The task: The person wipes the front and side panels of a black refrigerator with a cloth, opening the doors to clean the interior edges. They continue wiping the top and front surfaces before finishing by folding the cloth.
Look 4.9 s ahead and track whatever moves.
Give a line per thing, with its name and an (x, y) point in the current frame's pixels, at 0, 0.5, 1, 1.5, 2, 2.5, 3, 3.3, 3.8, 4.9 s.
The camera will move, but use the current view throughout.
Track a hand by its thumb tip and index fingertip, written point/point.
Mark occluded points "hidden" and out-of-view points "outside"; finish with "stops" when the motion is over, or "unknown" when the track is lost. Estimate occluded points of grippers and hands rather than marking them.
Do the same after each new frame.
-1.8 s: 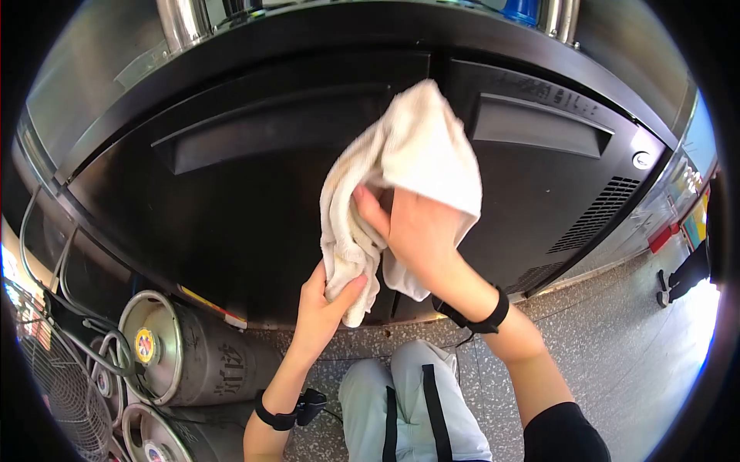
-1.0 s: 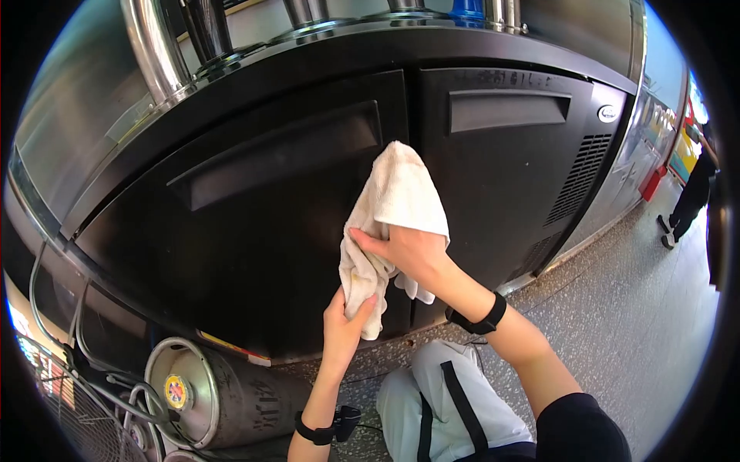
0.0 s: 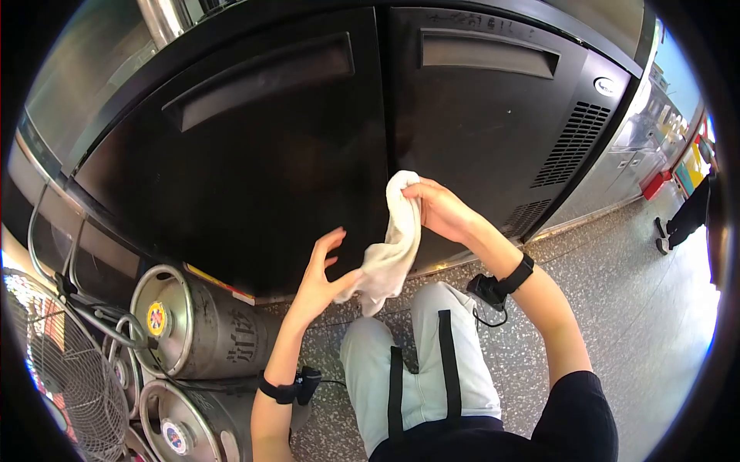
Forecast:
white cloth: (391, 248) (399, 244) (326, 267) (324, 286) (361, 179) (349, 136) (341, 159) (337, 153) (337, 240) (375, 150)
left hand: (359, 275)/(342, 233) (348, 225)/(345, 235) (307, 240)/(315, 227) (267, 229)/(274, 224) (361, 251)/(365, 237) (347, 212)/(346, 195) (322, 215)/(353, 201) (303, 213)/(340, 195) (333, 259)/(354, 252) (352, 209)/(379, 204)
right hand: (404, 191)/(393, 190) (410, 189)/(399, 193) (351, 279)/(342, 264) (347, 286)/(355, 282) (354, 184)/(359, 156) (306, 163)/(319, 124) (316, 185)/(321, 160) (288, 197)/(289, 179) (338, 251)/(329, 224) (345, 171)/(348, 132)

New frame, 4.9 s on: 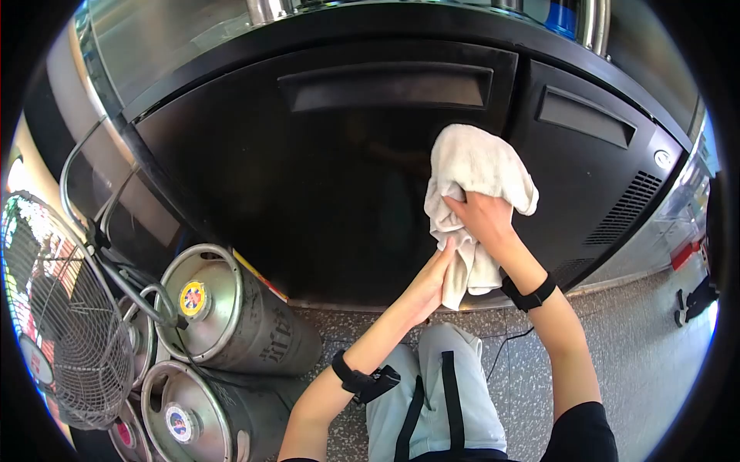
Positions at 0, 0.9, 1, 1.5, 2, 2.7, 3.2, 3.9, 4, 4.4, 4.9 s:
white cloth: (476, 185) (478, 167) (449, 161) (367, 210) (373, 181) (296, 161) (289, 188) (257, 150) (242, 157) (277, 231) (273, 242)
left hand: (448, 237)/(465, 237) (464, 217)/(482, 219) (438, 215)/(461, 215) (362, 247)/(392, 244) (366, 227)/(393, 222) (297, 213)/(333, 197) (312, 260)/(316, 241) (303, 249)/(291, 220) (299, 246)/(287, 218) (312, 263)/(305, 246) (311, 272)/(306, 256)
right hand: (444, 198)/(454, 161) (442, 182)/(448, 145) (409, 179)/(411, 139) (347, 225)/(343, 199) (339, 197)/(347, 162) (276, 172)/(274, 134) (265, 190)/(271, 167) (231, 158)/(229, 130) (218, 165)/(217, 140) (283, 244)/(279, 238) (265, 255)/(262, 245)

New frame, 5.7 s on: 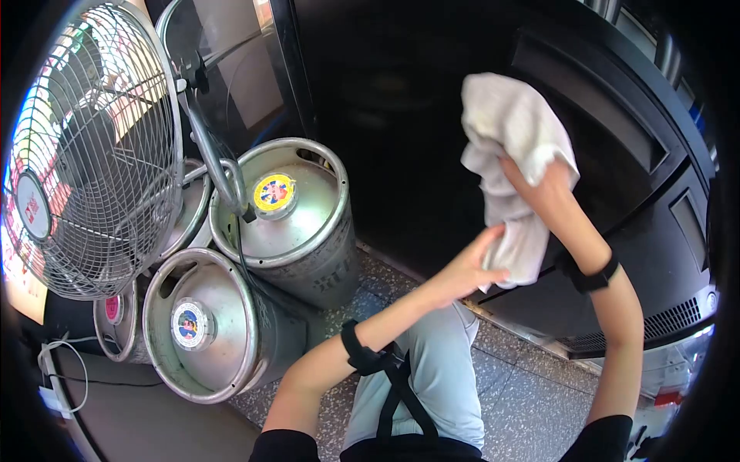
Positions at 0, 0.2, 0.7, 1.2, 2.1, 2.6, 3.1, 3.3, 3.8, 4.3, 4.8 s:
white cloth: (515, 150) (424, 146) (390, 158) (371, 85) (370, 124) (393, 233) (367, 212) (361, 200) (365, 210) (392, 213) (470, 228)
left hand: (508, 276)/(502, 226) (457, 240)/(446, 202) (416, 229)/(408, 201) (420, 194)/(402, 159) (407, 218)/(391, 193) (400, 269)/(405, 259) (395, 254)/(390, 240) (397, 251)/(390, 235) (386, 259)/(379, 243) (406, 263)/(404, 247) (449, 279)/(456, 265)
right hand: (499, 157)/(504, 122) (411, 157)/(409, 135) (386, 171)/(383, 167) (349, 72)/(347, 53) (362, 135)/(359, 130) (391, 229)/(389, 229) (360, 211)/(358, 213) (357, 205)/(354, 207) (349, 207)/(349, 206) (381, 209)/(377, 196) (453, 232)/(459, 207)

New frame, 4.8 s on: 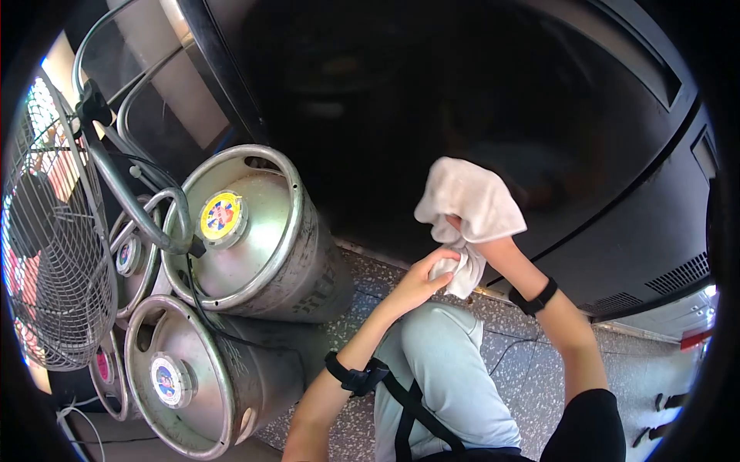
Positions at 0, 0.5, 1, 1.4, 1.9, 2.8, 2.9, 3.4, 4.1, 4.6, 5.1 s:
white cloth: (466, 210) (326, 161) (459, 197) (354, 155) (374, 175) (596, 152) (577, 163) (505, 268) (486, 309) (505, 310) (523, 288)
left hand: (452, 277)/(457, 258) (383, 237)/(365, 212) (456, 251)/(451, 229) (396, 231)/(384, 206) (394, 243)/(386, 219) (546, 271)/(550, 244) (540, 270)/(541, 244) (489, 292)/(481, 263) (485, 328)/(478, 308) (476, 330)/(469, 311) (495, 428)/(468, 423)
right hand: (447, 219)/(449, 187) (295, 159)/(286, 135) (439, 208)/(448, 174) (344, 167)/(338, 137) (364, 179)/(360, 149) (565, 165)/(591, 124) (550, 171)/(574, 122) (496, 268)/(499, 244) (488, 315)/(483, 306) (508, 306)/(498, 301) (532, 284)/(525, 277)

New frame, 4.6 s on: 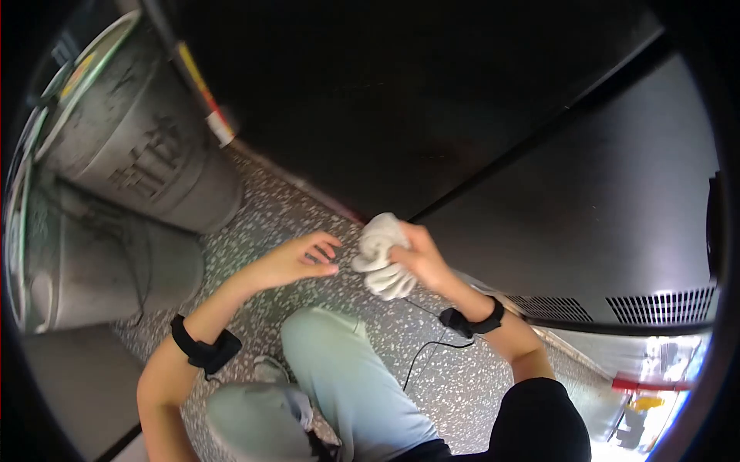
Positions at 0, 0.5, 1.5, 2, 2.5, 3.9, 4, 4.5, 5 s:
white cloth: (384, 256) (418, 231) (420, 230) (430, 252) (485, 329) (514, 353) (511, 364) (512, 316) (591, 365)
left hand: (335, 274)/(337, 246) (308, 435)/(250, 410) (168, 437)/(174, 445) (201, 333)/(203, 341) (306, 320)/(307, 318) (324, 433)/(330, 432) (331, 427)/(334, 425) (398, 326)/(419, 285) (494, 366)/(525, 318)
right hand: (390, 252)/(377, 241) (434, 229)/(424, 215) (430, 228)/(431, 220) (454, 247)/(445, 233) (519, 331)/(517, 315) (559, 350)/(560, 339) (558, 359)/(557, 347) (555, 317)/(567, 285) (610, 356)/(620, 326)

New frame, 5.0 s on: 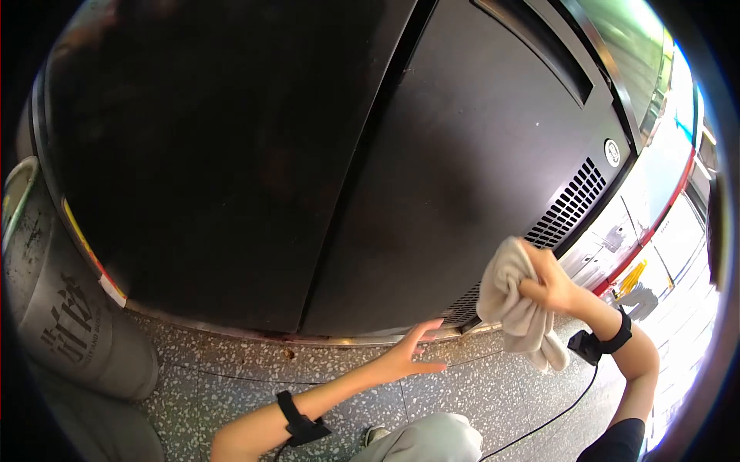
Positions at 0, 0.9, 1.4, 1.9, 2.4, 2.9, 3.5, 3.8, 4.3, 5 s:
white cloth: (515, 300) (330, 265) (315, 283) (312, 252) (272, 280) (241, 271) (250, 221) (216, 241) (206, 251) (188, 288)
left hand: (444, 369)/(441, 321) (364, 317)/(370, 308) (320, 317)/(296, 292) (304, 294)/(280, 269) (260, 304)/(252, 286) (269, 290)/(238, 290) (283, 251)/(236, 232) (245, 262)/(206, 254) (229, 264)/(188, 249) (192, 289)/(176, 283)
right hand: (523, 282)/(512, 258) (332, 268)/(313, 244) (309, 292)/(291, 274) (302, 253)/(290, 225) (264, 294)/(248, 265) (227, 294)/(218, 265) (222, 236)/(222, 208) (201, 260)/(194, 232) (196, 271)/(183, 244) (181, 302)/(166, 282)

